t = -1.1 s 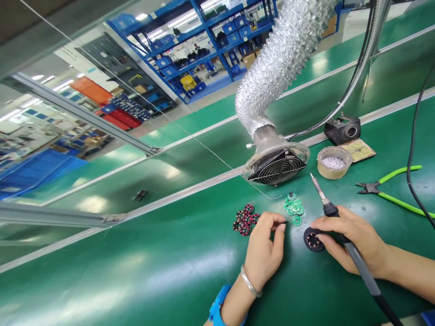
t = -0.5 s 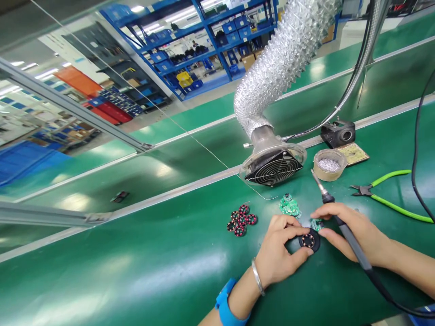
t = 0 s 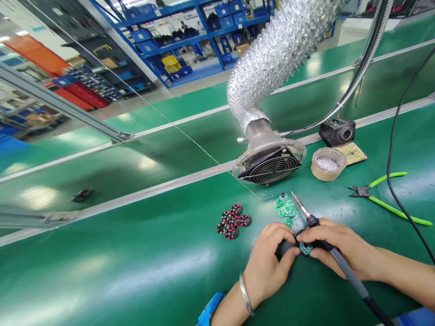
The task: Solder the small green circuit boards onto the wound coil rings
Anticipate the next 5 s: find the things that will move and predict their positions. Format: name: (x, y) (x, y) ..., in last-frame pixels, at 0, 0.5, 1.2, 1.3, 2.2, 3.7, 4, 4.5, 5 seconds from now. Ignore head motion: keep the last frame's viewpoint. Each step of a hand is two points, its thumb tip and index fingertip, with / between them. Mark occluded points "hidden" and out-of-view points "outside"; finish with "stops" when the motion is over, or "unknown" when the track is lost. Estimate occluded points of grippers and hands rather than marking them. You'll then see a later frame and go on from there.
soldering iron: (329, 245) (329, 247) (337, 257) (335, 257) (358, 289) (335, 244) (325, 244) (329, 259) (329, 264)
left hand: (296, 248)/(297, 246) (300, 250)/(303, 253) (298, 242)/(300, 251) (298, 244)/(299, 253) (294, 251)/(299, 255) (293, 250)/(298, 253) (299, 257)/(302, 258) (298, 250)/(297, 256) (296, 250)/(297, 255)
right hand: (315, 252)/(303, 242) (317, 250)/(302, 246) (320, 252)/(307, 253) (321, 253)/(308, 255) (348, 294)/(331, 283) (315, 240)/(301, 233) (311, 240)/(296, 237) (315, 256)/(296, 247) (319, 259)/(298, 252)

